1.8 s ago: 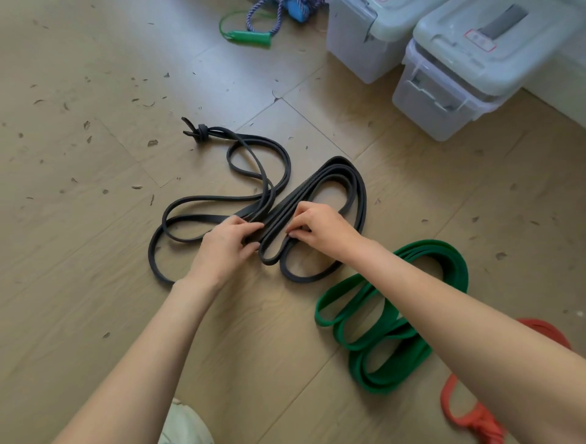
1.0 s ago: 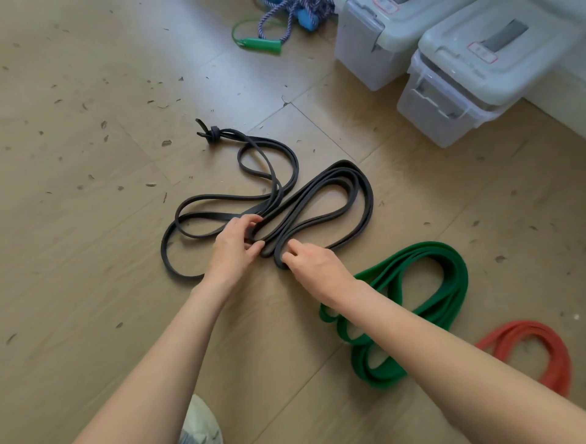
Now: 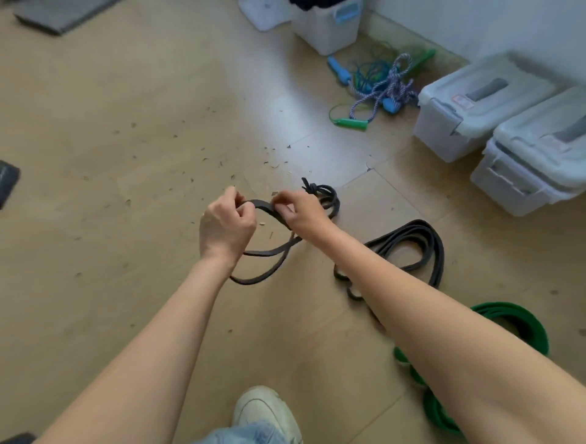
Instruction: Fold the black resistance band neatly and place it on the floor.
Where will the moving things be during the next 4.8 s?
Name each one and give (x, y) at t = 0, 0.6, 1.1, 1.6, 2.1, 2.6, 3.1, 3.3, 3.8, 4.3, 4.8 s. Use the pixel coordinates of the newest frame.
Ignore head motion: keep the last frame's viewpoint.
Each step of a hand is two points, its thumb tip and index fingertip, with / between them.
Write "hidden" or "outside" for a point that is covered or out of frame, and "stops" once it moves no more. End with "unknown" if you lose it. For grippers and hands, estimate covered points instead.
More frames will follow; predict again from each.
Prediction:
knotted black resistance band: (279, 224) outside hidden hidden hidden hidden hidden hidden hidden hidden hidden
right hand: (278, 203)/(270, 204) outside unknown

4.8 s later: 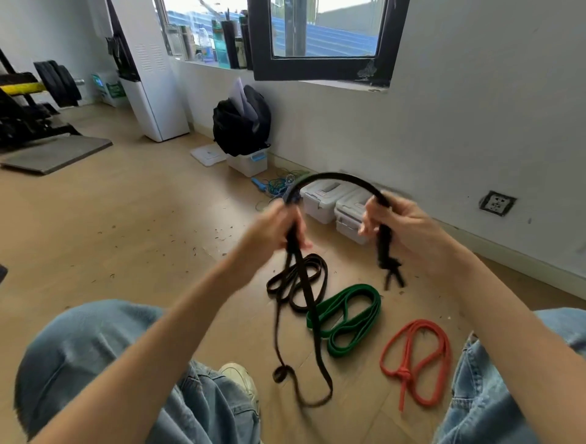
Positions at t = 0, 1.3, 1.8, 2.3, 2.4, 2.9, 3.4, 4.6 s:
knotted black resistance band: (304, 261) (294, 317) (324, 276) (316, 286) (313, 288) (311, 278) (317, 281) (318, 273)
left hand: (297, 210)/(302, 226) (317, 234)/(309, 249) (323, 247)/(322, 256) (323, 217)/(326, 226) (319, 221)/(321, 231) (313, 225)/(316, 229) (330, 263)/(336, 266) (316, 309)/(317, 311)
right hand: (364, 211)/(360, 214) (340, 260)/(328, 259) (333, 237)/(324, 231) (326, 239)/(326, 230) (323, 237)/(324, 230) (313, 227)/(314, 218) (335, 195)/(329, 184) (334, 237)/(342, 249)

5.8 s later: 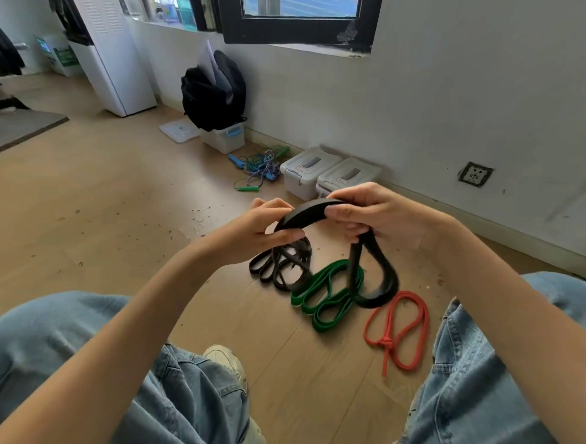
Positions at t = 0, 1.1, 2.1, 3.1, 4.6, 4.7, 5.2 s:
knotted black resistance band: (325, 229) (288, 245) (292, 241) (279, 250) (274, 251) stops
left hand: (298, 235)/(304, 233) (302, 223)/(308, 225) (293, 262)/(297, 264) (277, 248)/(272, 253) (299, 299)/(284, 311) (300, 293)/(284, 309) (312, 297)/(298, 291)
right hand: (326, 211)/(321, 223) (312, 233)/(306, 203) (299, 196)/(301, 197) (300, 234)/(304, 239) (334, 320)/(339, 336) (325, 314)/(331, 334) (336, 321)/(344, 332)

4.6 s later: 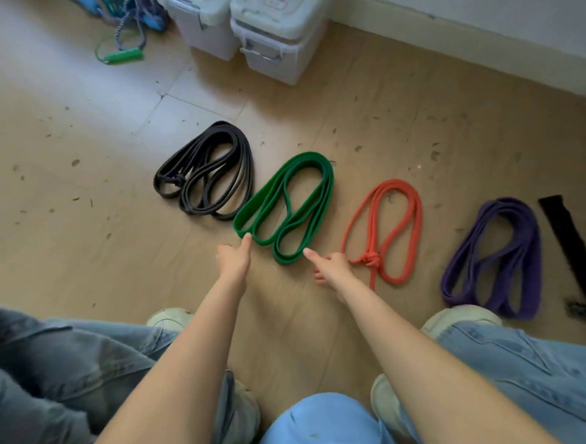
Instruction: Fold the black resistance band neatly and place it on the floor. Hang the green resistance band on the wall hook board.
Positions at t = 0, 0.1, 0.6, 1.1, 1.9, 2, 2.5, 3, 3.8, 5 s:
green resistance band: (287, 207) (287, 207) (296, 203) (292, 205) (291, 202) (292, 198) (291, 195) (297, 189) (295, 184) (298, 119)
left hand: (247, 234)/(233, 251) (247, 224)/(233, 246) (266, 225)/(244, 221) (248, 215)/(236, 220) (244, 221)/(224, 216) (256, 226)/(237, 209) (259, 209)/(242, 214) (259, 203)/(242, 210) (258, 201)/(248, 206) (281, 58)/(253, 70)
right hand: (301, 249)/(312, 264) (288, 243)/(302, 260) (305, 246)/(318, 255) (305, 245)/(315, 259) (270, 223)/(274, 211) (266, 219)/(271, 208) (293, 235)/(302, 223) (315, 230)/(323, 218) (273, 210)/(284, 211) (335, 130)/(327, 134)

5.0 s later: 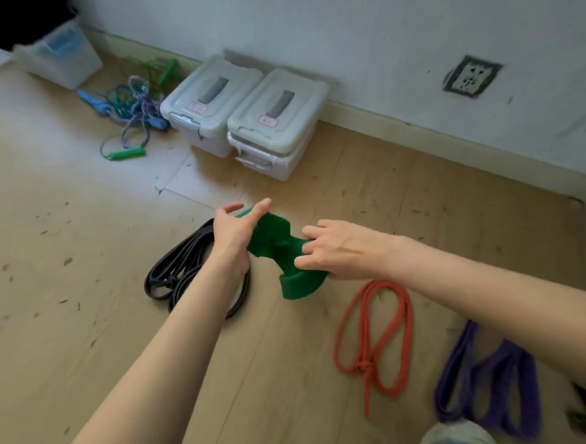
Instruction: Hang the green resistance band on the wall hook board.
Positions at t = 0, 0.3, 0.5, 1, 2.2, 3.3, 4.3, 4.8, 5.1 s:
green resistance band: (286, 252) (314, 48) hidden hidden hidden hidden hidden hidden hidden
left hand: (270, 199)/(245, 202) outside unknown
right hand: (321, 269)/(314, 272) (392, 106)/(357, 89) unknown

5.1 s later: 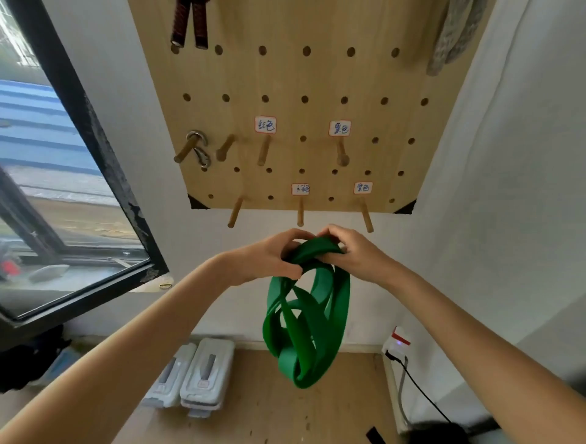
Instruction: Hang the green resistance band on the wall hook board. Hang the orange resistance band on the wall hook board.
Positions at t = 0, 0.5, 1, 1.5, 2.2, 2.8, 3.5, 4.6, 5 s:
green resistance band: (307, 309) (290, 251) (296, 236) (298, 236) (301, 227) (303, 232) (304, 228) hidden hidden
left hand: (299, 275)/(317, 243) (288, 232)/(297, 214) (290, 220)/(292, 208) (293, 230)/(296, 213) (292, 229)/(285, 216) (281, 241)/(281, 235) (300, 248)/(290, 240) outside outside
right hand: (307, 253)/(311, 245) (300, 223)/(301, 210) (304, 221)/(304, 206) (305, 214)/(307, 211) (302, 202)/(308, 204) (315, 238)/(320, 236) (302, 235)/(315, 234) outside outside

